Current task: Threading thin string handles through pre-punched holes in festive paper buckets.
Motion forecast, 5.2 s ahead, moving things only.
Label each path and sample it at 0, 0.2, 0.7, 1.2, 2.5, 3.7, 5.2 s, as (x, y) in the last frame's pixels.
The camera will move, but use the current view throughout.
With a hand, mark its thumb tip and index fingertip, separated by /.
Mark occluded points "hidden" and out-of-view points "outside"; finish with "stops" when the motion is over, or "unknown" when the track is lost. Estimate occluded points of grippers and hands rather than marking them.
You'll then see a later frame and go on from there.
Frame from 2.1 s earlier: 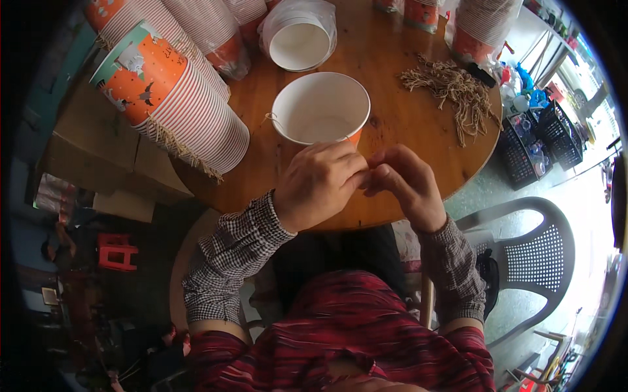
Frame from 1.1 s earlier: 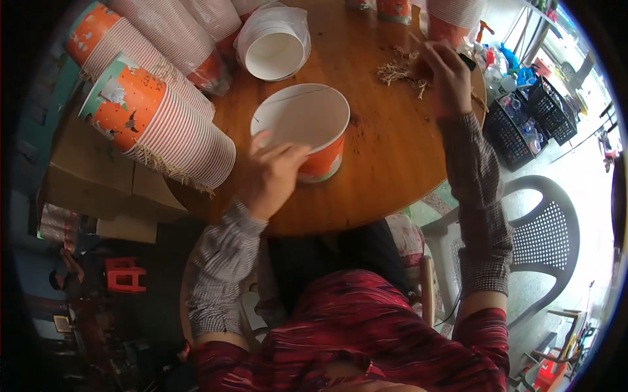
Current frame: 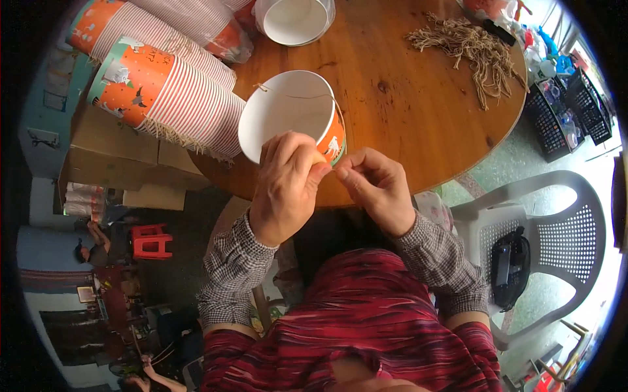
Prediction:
orange paper bucket with white interior: (292, 118) (295, 118) (294, 121) (287, 122) (294, 117) (299, 233) (333, 281)
thin tan string handle: (330, 98) (332, 99) (334, 101) (327, 98) (312, 123) (319, 225) (337, 268)
left hand: (329, 166)/(319, 161) (321, 173)/(313, 169) (307, 165)/(303, 138) (306, 157)/(305, 136) (286, 111)/(288, 113) (320, 263)/(308, 261) (326, 274)/(329, 263)
right hand: (341, 173)/(341, 172) (333, 180)/(334, 177) (331, 166)/(330, 170) (325, 159)/(324, 164) (301, 122)/(300, 112) (309, 249)/(323, 242) (363, 272)/(362, 268)

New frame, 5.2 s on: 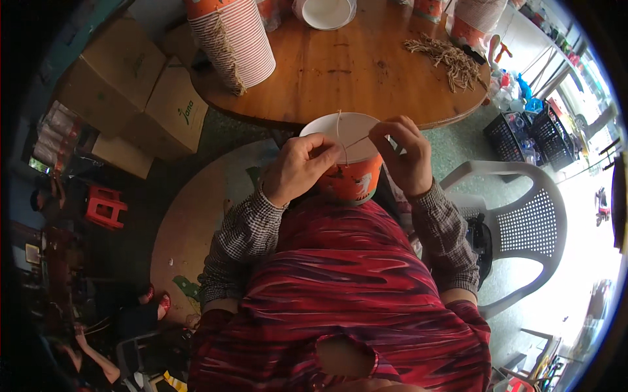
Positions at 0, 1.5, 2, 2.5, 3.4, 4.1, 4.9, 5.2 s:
right hand: (376, 140)/(376, 133) (357, 154)/(360, 146) (358, 154)/(360, 146) (354, 149)/(354, 143) (350, 153)/(353, 144) (351, 151)/(351, 145) (359, 146)/(355, 146) (358, 147)/(356, 146)

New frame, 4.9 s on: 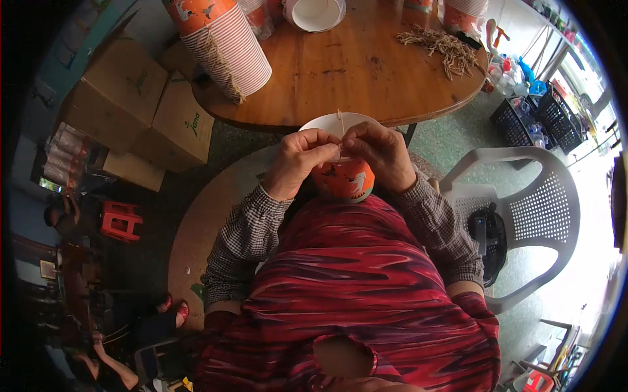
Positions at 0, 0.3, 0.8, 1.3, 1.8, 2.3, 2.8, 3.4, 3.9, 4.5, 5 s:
orange paper bucket with white interior: (342, 158) (342, 157) (342, 156) (339, 154) (332, 153) (329, 152) (319, 153) stops
left hand: (333, 142)/(340, 142) (335, 146)/(340, 142) (336, 147)/(339, 147) (334, 156)/(332, 153) (315, 150)/(316, 140) (324, 158)/(323, 150) (329, 161)/(324, 157) stops
right hand: (352, 142)/(349, 142) (352, 143)/(350, 142) (359, 139)/(357, 139) (360, 136)/(360, 134) (350, 138)/(351, 136) (335, 153)/(334, 146) (336, 149)/(337, 134) (338, 145)/(341, 132) stops

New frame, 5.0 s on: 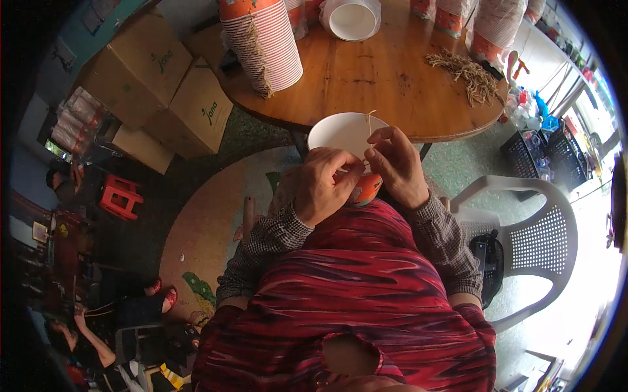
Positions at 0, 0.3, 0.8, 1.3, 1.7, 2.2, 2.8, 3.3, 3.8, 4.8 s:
orange paper bucket with white interior: (352, 155) (353, 155) (354, 155) (355, 155) (355, 154) (359, 152) (369, 154) (371, 155) (370, 161) (361, 161)
thin tan string handle: (370, 142) (371, 142) (372, 141) (372, 140) (372, 139) (386, 138) (395, 151) (409, 144) (407, 144) (375, 156)
left hand: (358, 167)/(356, 164) (358, 167)/(357, 164) (357, 167)/(354, 163) (358, 166)/(355, 163) (361, 171)/(358, 166) (379, 159)/(373, 155) (376, 161)/(370, 159) (373, 157)/(367, 155) (371, 156)/(367, 156) (369, 150)/(367, 149)
right hand: (370, 153)/(374, 142) (370, 153)/(374, 142) (370, 155)/(373, 145) (370, 154)/(374, 145) (371, 154)/(375, 145) (391, 140)/(391, 135) (410, 128)/(409, 127) (437, 117)/(434, 117) (444, 114)/(441, 114) (387, 153)/(385, 150)

